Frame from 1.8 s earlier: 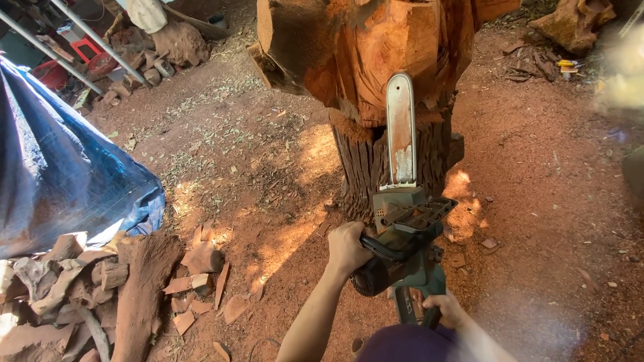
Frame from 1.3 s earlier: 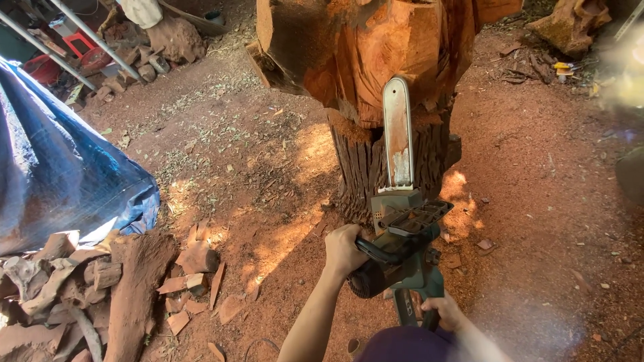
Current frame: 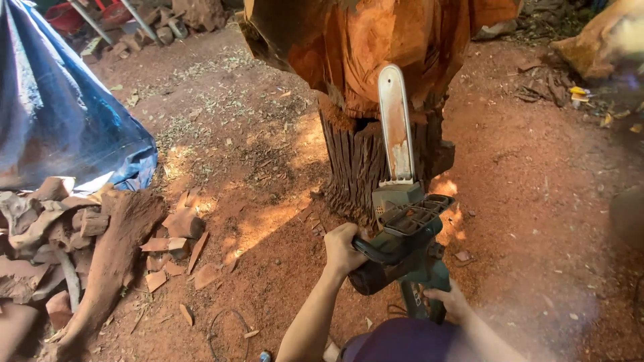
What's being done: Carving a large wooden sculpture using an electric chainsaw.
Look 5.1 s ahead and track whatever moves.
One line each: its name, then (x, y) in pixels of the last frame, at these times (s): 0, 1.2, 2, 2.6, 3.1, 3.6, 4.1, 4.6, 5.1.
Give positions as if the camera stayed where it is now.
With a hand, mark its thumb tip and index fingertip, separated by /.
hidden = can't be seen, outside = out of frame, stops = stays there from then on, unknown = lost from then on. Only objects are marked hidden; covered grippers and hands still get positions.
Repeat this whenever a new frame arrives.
green electric chainsaw: (404, 223) (402, 212) (396, 246) (406, 282) (412, 238) (412, 220) (409, 216) stops
left hand: (364, 230)/(356, 244) (357, 221)/(352, 232) (345, 248)/(335, 255) (414, 292)/(381, 284) (395, 243)/(371, 241) (393, 223)/(366, 223) (386, 219)/(364, 218) (384, 219)/(375, 206) (382, 216)/(362, 216)
right hand: (424, 292)/(425, 284) (425, 279)/(427, 279) (391, 331)/(391, 313) (368, 361)/(378, 357) (384, 326)/(397, 313) (385, 313)/(394, 312) (376, 307)/(387, 304) (370, 307)/(381, 304) (367, 303)/(380, 300)

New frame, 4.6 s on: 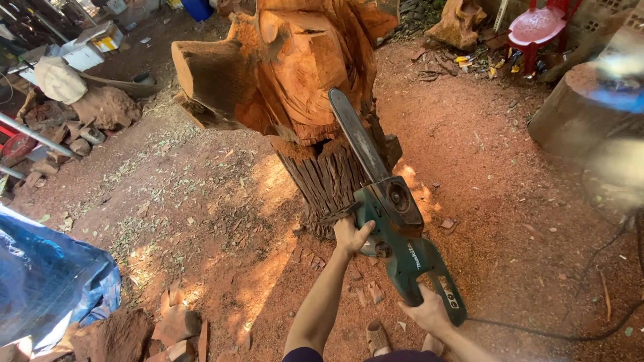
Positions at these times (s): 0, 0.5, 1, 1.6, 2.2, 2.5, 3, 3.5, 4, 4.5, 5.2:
green electric chainsaw: (392, 212) (390, 211) (390, 210) (390, 210) (391, 209) (392, 209) (392, 210) (388, 220) (376, 215) stops
left hand: (373, 221)/(359, 214) (370, 219)/(352, 228) (369, 218)/(353, 229) (372, 217)/(353, 229) (373, 216)/(355, 228) (374, 215)/(355, 228) (375, 214)/(357, 228) (378, 227)/(354, 239) (361, 221)/(340, 233) (358, 218)/(337, 230) (359, 216)/(339, 228)
right hand: (398, 304)/(406, 297) (395, 302)/(403, 294) (396, 303)/(404, 294) (400, 304)/(405, 296) (401, 305)/(405, 297) (402, 304)/(405, 297) (399, 302)/(405, 293) (388, 312)/(394, 297) (377, 309)/(381, 303) (375, 305)/(379, 298) (375, 304)/(381, 297)

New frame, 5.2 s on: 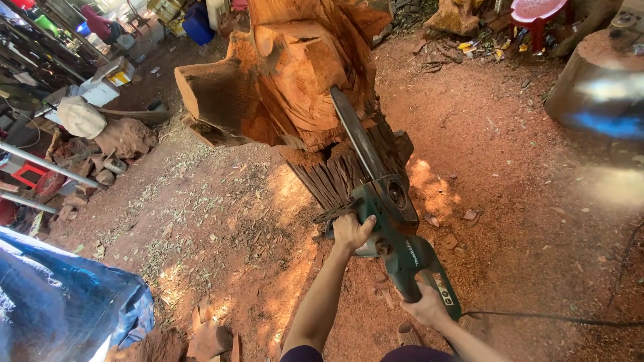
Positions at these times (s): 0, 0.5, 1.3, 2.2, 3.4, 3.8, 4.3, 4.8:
green electric chainsaw: (386, 209) (388, 208) (390, 209) (432, 219) (478, 113) (467, 67) (462, 39) (449, 47)
left hand: (374, 215)/(356, 229) (375, 214)/(357, 229) (379, 213)/(360, 230) (441, 225)/(413, 237) (540, 86)/(517, 93) (512, 41)/(502, 57) (500, 15)/(497, 35) (487, 17)/(495, 32)
right hand: (401, 302)/(406, 295) (399, 298)/(405, 296) (399, 295)/(407, 299) (449, 309)/(456, 294) (555, 136)/(537, 132) (523, 55)/(533, 61) (505, 28)/(520, 30) (487, 32)/(499, 35)

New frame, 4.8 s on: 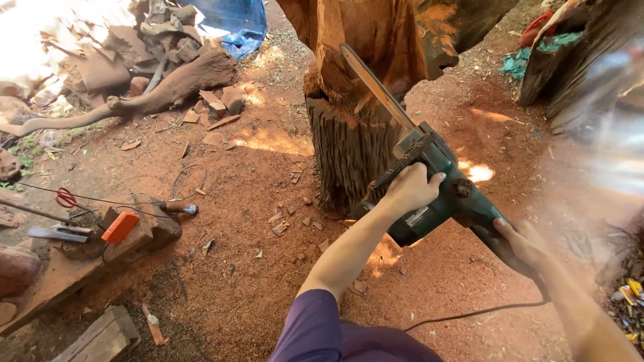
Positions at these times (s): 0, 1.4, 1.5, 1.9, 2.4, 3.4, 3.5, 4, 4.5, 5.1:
green electric chainsaw: (430, 161) (429, 170) (429, 169) (428, 163) (423, 210) (289, 219) (288, 212) (288, 183) (278, 171) (280, 169)
left hand: (442, 175)/(425, 189) (442, 185)/(425, 200) (441, 185)/(424, 198) (439, 179)/(423, 194) (439, 237)/(429, 232) (262, 225)/(264, 196) (263, 216)/(262, 204) (257, 176)/(269, 164) (259, 165)/(255, 155) (270, 163)/(262, 154)
right hand: (496, 220)/(500, 239) (491, 227)/(492, 248) (492, 227)/(493, 247) (496, 219)/(501, 242) (468, 285)/(462, 279) (234, 291)/(258, 277) (231, 278)/(260, 264) (235, 237)/(265, 234) (214, 209)/(236, 211) (214, 199)/(231, 203)

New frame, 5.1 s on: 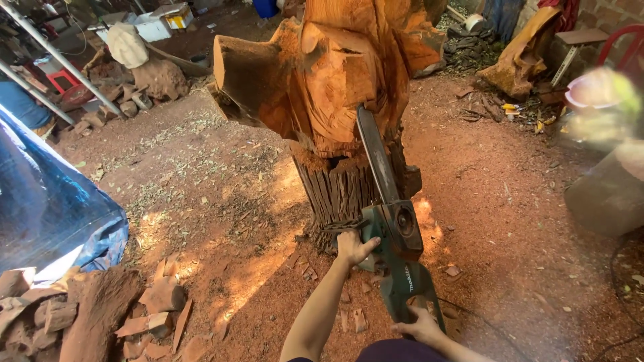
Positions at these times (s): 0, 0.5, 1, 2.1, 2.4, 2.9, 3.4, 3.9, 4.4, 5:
green electric chainsaw: (393, 230) (394, 230) (395, 228) (401, 246) (409, 251) (428, 250) (423, 243) (419, 240) (417, 235) (409, 233)
left hand: (380, 238)/(355, 246) (380, 236)/(358, 247) (383, 234)/(361, 247) (410, 269)/(388, 269) (402, 293)/(403, 266) (412, 277)/(406, 277) (441, 279)/(412, 279) (466, 267)/(441, 255) (465, 257)/(437, 246) (467, 252)/(441, 244)
right hand: (389, 323)/(390, 312) (389, 323)/(392, 307) (391, 320)/(393, 307) (399, 331)/(405, 326) (426, 344)/(422, 325) (459, 343)/(446, 323) (457, 322)/(444, 312) (452, 314)/(447, 317) (456, 303)/(445, 306) (444, 303)/(432, 298)

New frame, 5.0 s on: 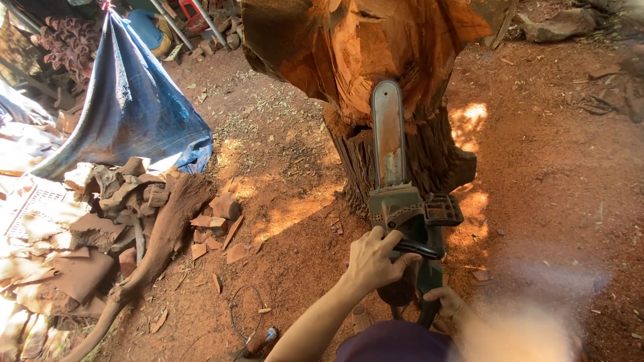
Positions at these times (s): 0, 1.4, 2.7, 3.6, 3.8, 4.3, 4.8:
green electric chainsaw: (399, 221) (403, 227) (389, 223) (376, 223) (378, 221) stops
left hand: (417, 256)/(400, 240) (396, 250)/(401, 239) (387, 244)/(392, 237) (369, 244)/(375, 237) stops
right hand: (424, 298)/(416, 289) (448, 260)/(421, 264) (424, 259)/(402, 255) (411, 262)/(388, 258) (415, 262)/(393, 263) (418, 260)/(397, 262) (419, 261)/(405, 256)

